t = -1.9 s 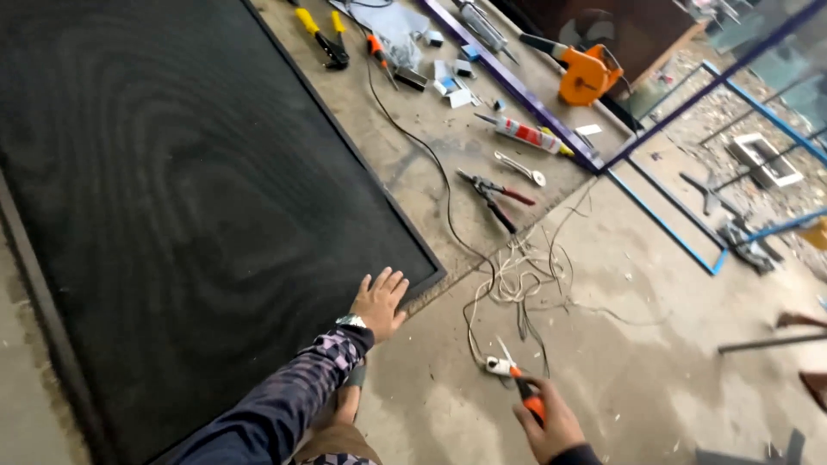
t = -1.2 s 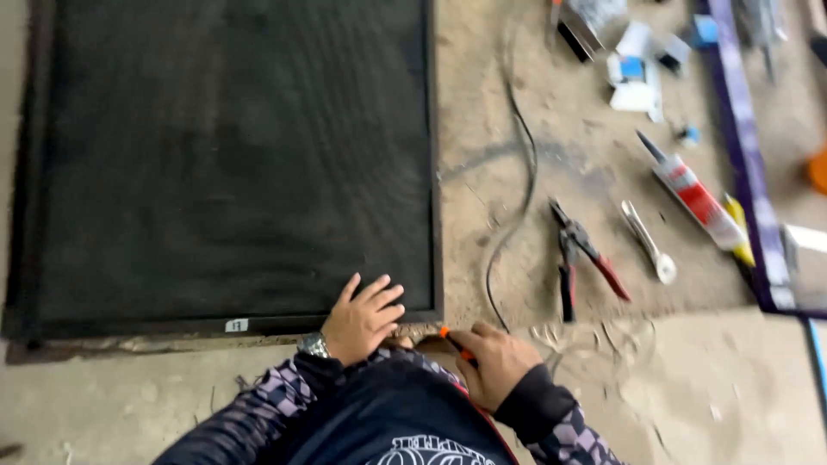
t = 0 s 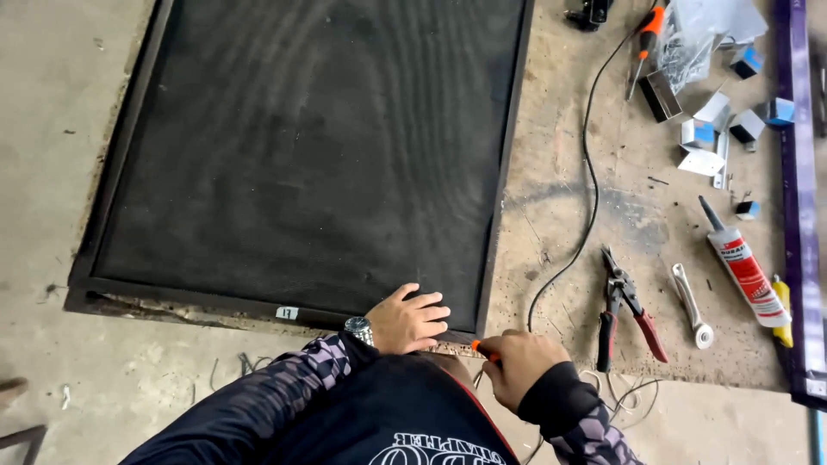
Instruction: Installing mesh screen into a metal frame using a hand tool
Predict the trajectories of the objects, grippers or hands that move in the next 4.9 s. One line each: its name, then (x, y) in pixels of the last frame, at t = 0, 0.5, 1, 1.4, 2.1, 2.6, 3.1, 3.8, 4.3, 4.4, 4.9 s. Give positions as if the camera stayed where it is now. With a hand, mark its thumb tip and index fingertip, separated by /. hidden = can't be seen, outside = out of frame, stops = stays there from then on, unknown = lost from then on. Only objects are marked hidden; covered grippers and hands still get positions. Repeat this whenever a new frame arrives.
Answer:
orange and black handled hand tool: (478, 346) (473, 341) (491, 347) (495, 342) (498, 335) (493, 333) (496, 328) (488, 331) (491, 338) stops
right hand: (488, 363)/(485, 349) (481, 356)/(475, 346) (501, 360)/(492, 344) (505, 357)/(499, 346) (506, 349)/(504, 342) (500, 342)/(499, 336) (502, 335)/(499, 331) (492, 343)/(493, 337) (500, 352)/(493, 342) stops

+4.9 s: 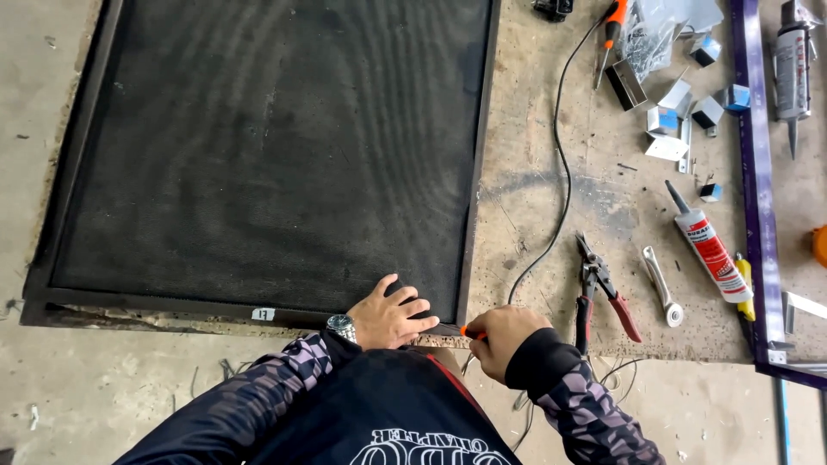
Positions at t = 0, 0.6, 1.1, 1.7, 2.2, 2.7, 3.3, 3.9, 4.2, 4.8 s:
right hand: (475, 340)/(469, 333) (477, 337)/(472, 330) (475, 339)/(474, 333) (488, 355)/(478, 339) (471, 354)/(462, 339) (464, 350)/(460, 338) (465, 347)/(459, 337) (476, 350)/(467, 337) (471, 347)/(463, 336) (469, 346)/(476, 347)

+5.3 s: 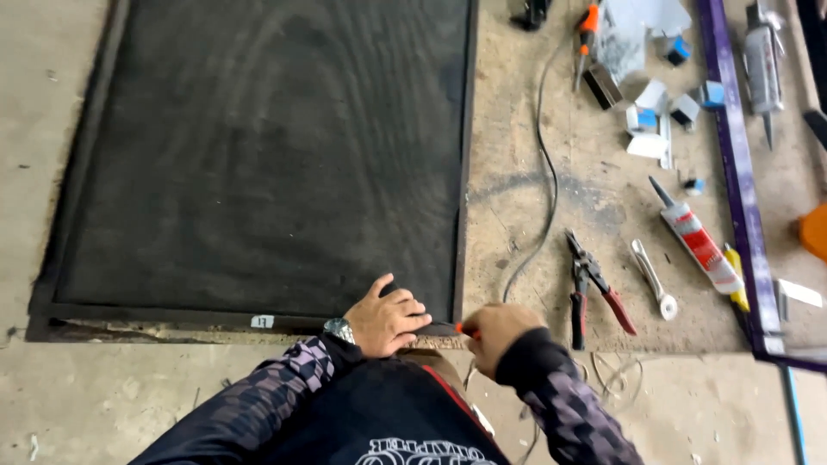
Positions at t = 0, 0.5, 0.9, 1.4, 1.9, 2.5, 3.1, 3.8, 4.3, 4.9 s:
orange and black handled hand tool: (463, 328) (460, 337) (448, 336) (451, 328) (444, 331) (441, 333) (440, 327) (433, 327) (429, 330) (422, 328)
left hand: (414, 339)/(428, 321) (416, 340)/(417, 324) (416, 340)/(413, 327) (416, 338)/(413, 328) (416, 339)/(409, 329) (415, 339)/(404, 329) (418, 339)/(402, 325) (418, 340)/(399, 326) (401, 338)/(394, 323) (400, 339)/(391, 327)
right hand: (473, 338)/(467, 333) (469, 346)/(460, 336) (457, 343)/(450, 336) (458, 341)/(453, 332) (452, 340)/(444, 331) (449, 342)/(440, 336) (445, 342)/(446, 337) (442, 340)/(435, 332) (434, 344)/(431, 335) (428, 339)/(424, 335)

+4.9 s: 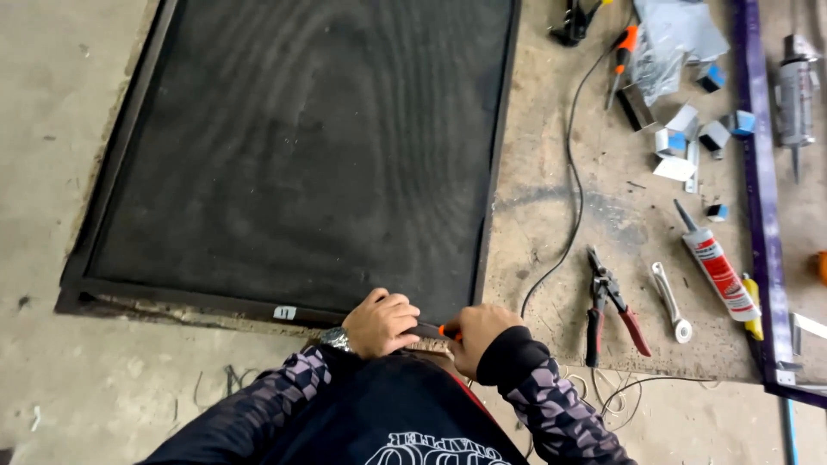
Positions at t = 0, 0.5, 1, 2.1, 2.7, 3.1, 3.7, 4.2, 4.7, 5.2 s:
orange and black handled hand tool: (445, 331) (444, 333) (447, 332) (441, 333) (437, 335) (434, 332) (429, 335) (429, 330) (427, 329) (467, 321)
left hand: (419, 339)/(410, 327) (419, 338)/(413, 325) (420, 336)/(404, 324) (419, 339)/(397, 326) (405, 334)/(391, 332) (405, 335)/(398, 325) (406, 335)/(385, 327) (403, 336)/(386, 326) (403, 337)/(381, 326) (368, 331)/(368, 307)
right hand: (452, 342)/(445, 338) (451, 345)/(443, 337) (454, 342)/(449, 332) (447, 348)/(444, 336) (446, 349)/(438, 335) (440, 344)/(435, 333) (438, 347)/(432, 333) (435, 346)/(429, 332) (436, 343)/(428, 331) (477, 341)/(466, 322)

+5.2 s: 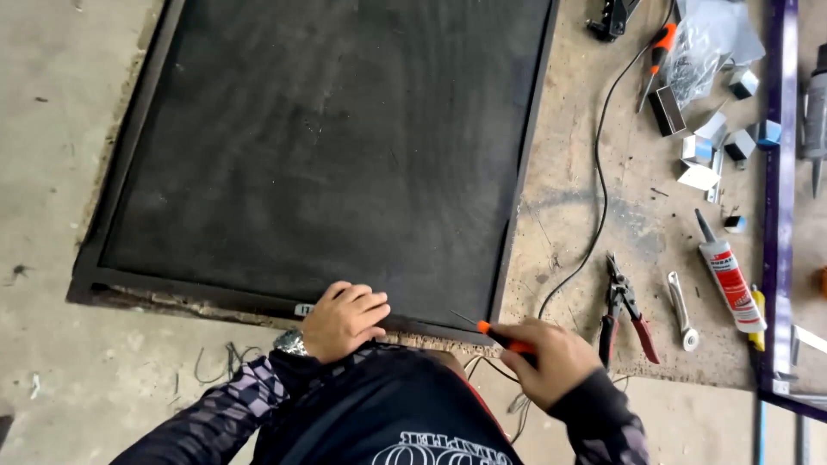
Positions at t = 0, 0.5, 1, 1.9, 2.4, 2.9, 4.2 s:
orange and black handled hand tool: (492, 333) (468, 346) (472, 337) (479, 337) (491, 345) (485, 339) (478, 325)
left hand: (387, 335)/(388, 311) (402, 335)/(414, 311) (406, 338)/(424, 316) (407, 333)/(433, 320) (412, 337)/(433, 323) (423, 337)/(430, 323) (437, 325)/(432, 319)
right hand: (503, 355)/(490, 334) (476, 363)/(466, 344) (482, 357)/(472, 335) (492, 351)/(484, 338) (502, 360)/(492, 343) (499, 351)/(487, 340) (505, 337)/(477, 321)

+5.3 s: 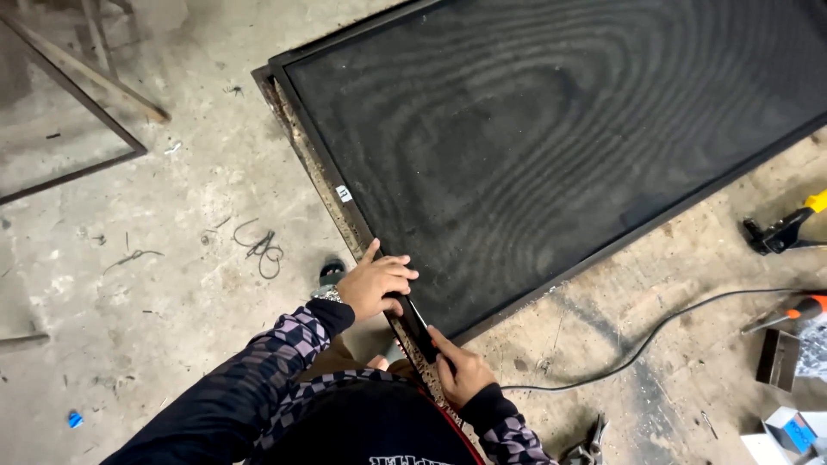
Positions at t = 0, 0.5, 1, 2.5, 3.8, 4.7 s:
orange and black handled hand tool: (429, 331) (423, 327) (418, 314) (409, 297) (397, 283) (393, 271)
left hand: (404, 309)/(403, 299) (403, 312)/(396, 286) (387, 268)/(387, 265) (388, 266)/(381, 267) (374, 300)/(395, 290) (374, 283)/(391, 272)
right hand: (441, 360)/(430, 328) (434, 353)/(428, 319) (432, 343)/(422, 311) (421, 323)/(409, 293) (400, 301)/(395, 287) (392, 292)/(388, 281)

